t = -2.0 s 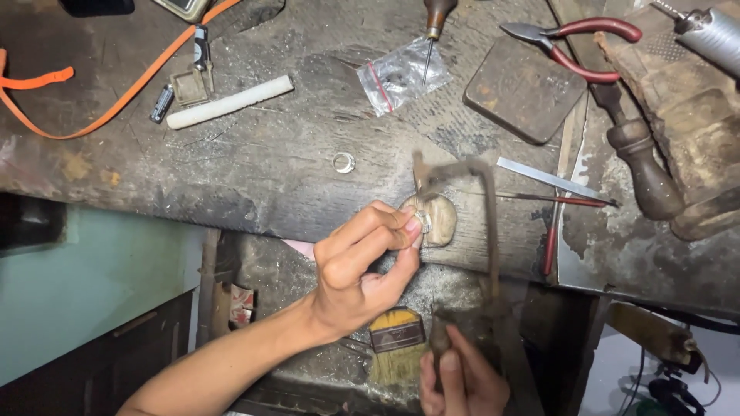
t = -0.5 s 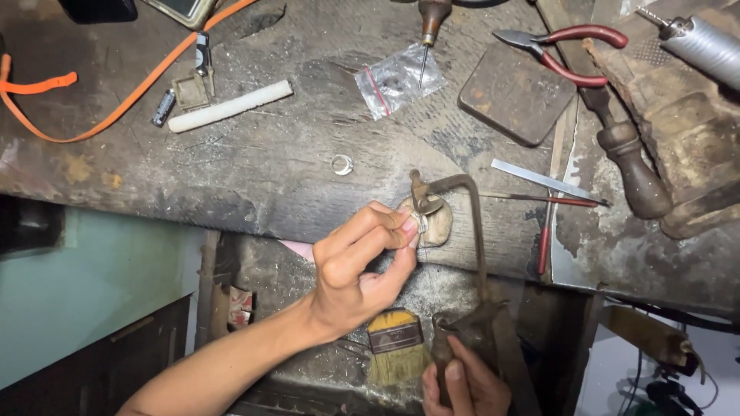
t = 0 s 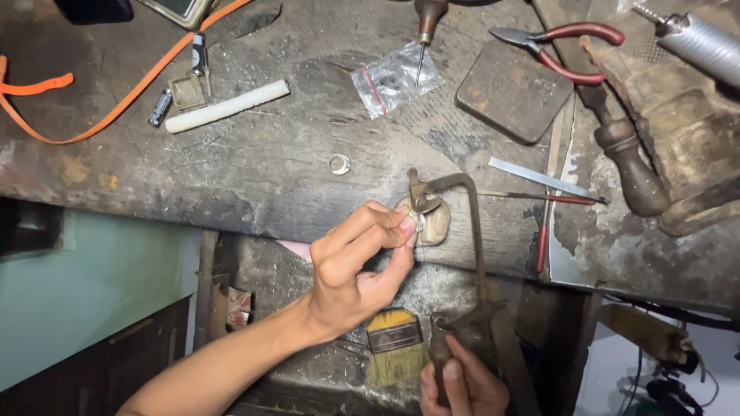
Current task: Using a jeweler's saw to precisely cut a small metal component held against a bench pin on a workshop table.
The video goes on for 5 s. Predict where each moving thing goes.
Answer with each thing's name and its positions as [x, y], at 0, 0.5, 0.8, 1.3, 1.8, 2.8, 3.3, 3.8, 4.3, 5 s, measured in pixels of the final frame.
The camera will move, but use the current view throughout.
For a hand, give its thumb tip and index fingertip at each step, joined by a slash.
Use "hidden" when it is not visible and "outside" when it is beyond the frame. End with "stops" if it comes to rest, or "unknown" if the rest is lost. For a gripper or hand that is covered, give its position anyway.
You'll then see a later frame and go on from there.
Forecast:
jeweler's saw: [480, 268] [544, 263] [579, 264] [572, 278] [561, 271] [432, 286] [574, 263] [479, 259] [441, 248] [436, 256]
silver ring: [417, 222] [417, 216] [415, 214] [375, 213] [368, 207] [368, 207] [371, 193] [428, 221] stops
white wax stick: [228, 107] [228, 107] [228, 107] [228, 107] [228, 107] [323, 270] [243, 126] stops
left hand: [411, 229]/[403, 242] [410, 228]/[403, 227] [405, 226]/[402, 207] [362, 231]/[368, 215] [298, 225]/[293, 196] [325, 267]/[347, 238] [378, 223]/[390, 190] [430, 234]/[419, 224] [417, 227]/[412, 229] [415, 227]/[409, 233]
right hand: [449, 362]/[441, 329] [485, 362]/[512, 308] [505, 362]/[539, 310] [497, 372]/[537, 319] [469, 372]/[527, 318] [423, 374]/[427, 342] [472, 365]/[560, 323] [449, 341]/[436, 351] [447, 323]/[452, 313] [446, 331]/[448, 315]

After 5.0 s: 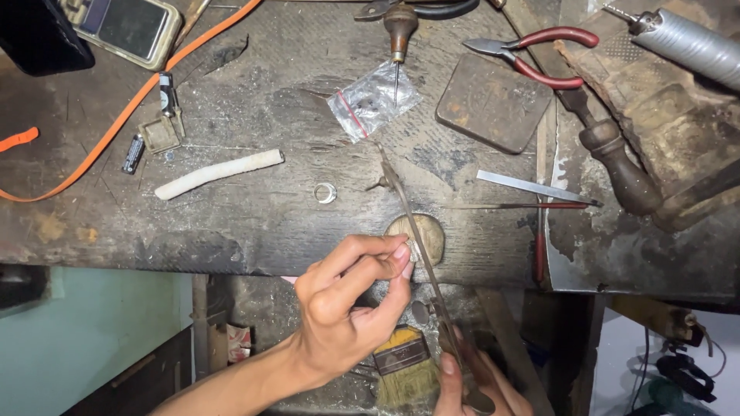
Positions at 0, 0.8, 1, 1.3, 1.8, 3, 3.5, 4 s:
jeweler's saw: [431, 277] [490, 295] [483, 276] [496, 285] [499, 272] [503, 283] [500, 277] [498, 272]
right hand: [450, 356]/[450, 337] [463, 388]/[465, 368] [459, 382]/[460, 353] [467, 396]/[470, 364] [462, 379]/[461, 348] [472, 389]/[465, 360] unknown

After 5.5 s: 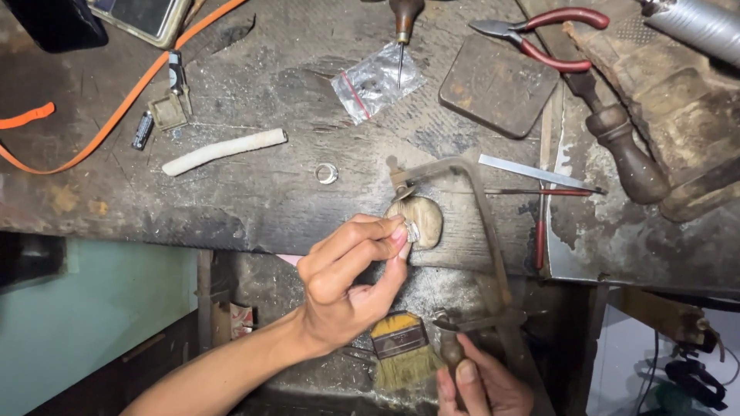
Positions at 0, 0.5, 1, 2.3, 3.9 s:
jeweler's saw: [497, 260] [491, 268] [488, 277] [488, 281] [505, 266]

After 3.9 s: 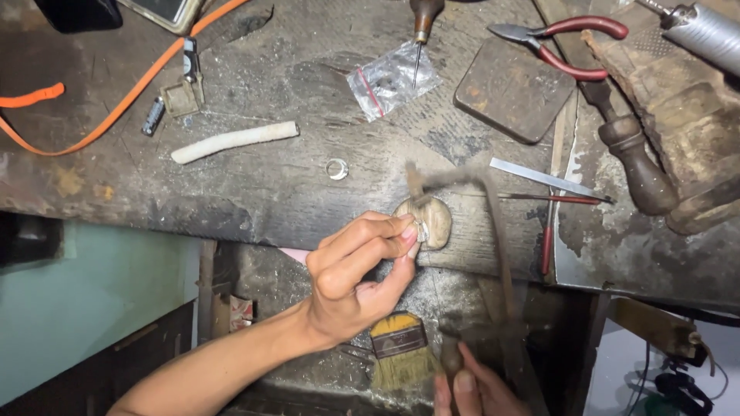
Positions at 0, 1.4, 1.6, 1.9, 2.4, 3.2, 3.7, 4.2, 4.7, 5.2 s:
jeweler's saw: [505, 268] [502, 271] [503, 263] [497, 265] [497, 267] [497, 271] [494, 277] [492, 278] stops

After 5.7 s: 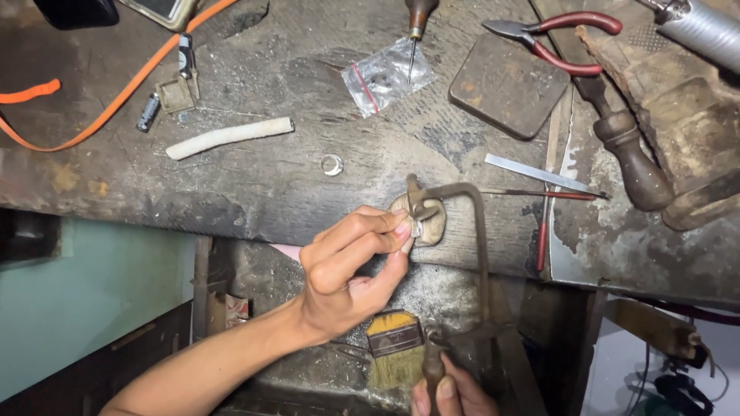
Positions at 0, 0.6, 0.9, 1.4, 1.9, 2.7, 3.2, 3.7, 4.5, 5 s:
jeweler's saw: [483, 277] [465, 261] [437, 253] [426, 253] [416, 273] [399, 282] [433, 270] [438, 272] stops
right hand: [446, 378]/[428, 366] [445, 362]/[438, 350] [442, 339]/[443, 319] [440, 340]/[441, 319] [441, 369]/[443, 333] [446, 364]/[444, 339] [439, 373]/[445, 330] [430, 373]/[437, 350] [440, 373]/[448, 348] [450, 365]/[447, 343]

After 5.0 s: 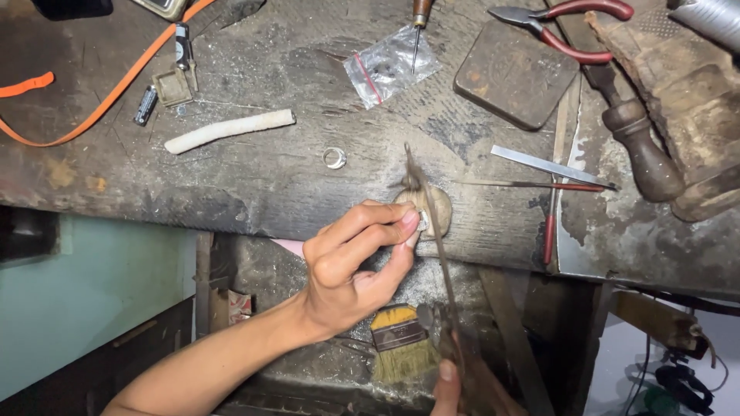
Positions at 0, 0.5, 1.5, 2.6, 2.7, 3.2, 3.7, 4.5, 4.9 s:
jeweler's saw: [444, 268] [473, 274] [445, 261] [474, 269] [490, 276] [514, 273] [509, 271] [510, 271] [507, 262]
left hand: [409, 235]/[409, 232] [410, 234]/[411, 233] [410, 233]/[411, 216] [409, 234]/[411, 226] [408, 235]/[409, 226] stops
right hand: [454, 362]/[451, 339] [449, 373]/[461, 344] [450, 354]/[460, 342] [456, 360]/[458, 342] [457, 373]/[453, 351] [472, 373]/[457, 361] [464, 374]/[460, 348] [461, 377]/[458, 347] [465, 377]/[461, 339]

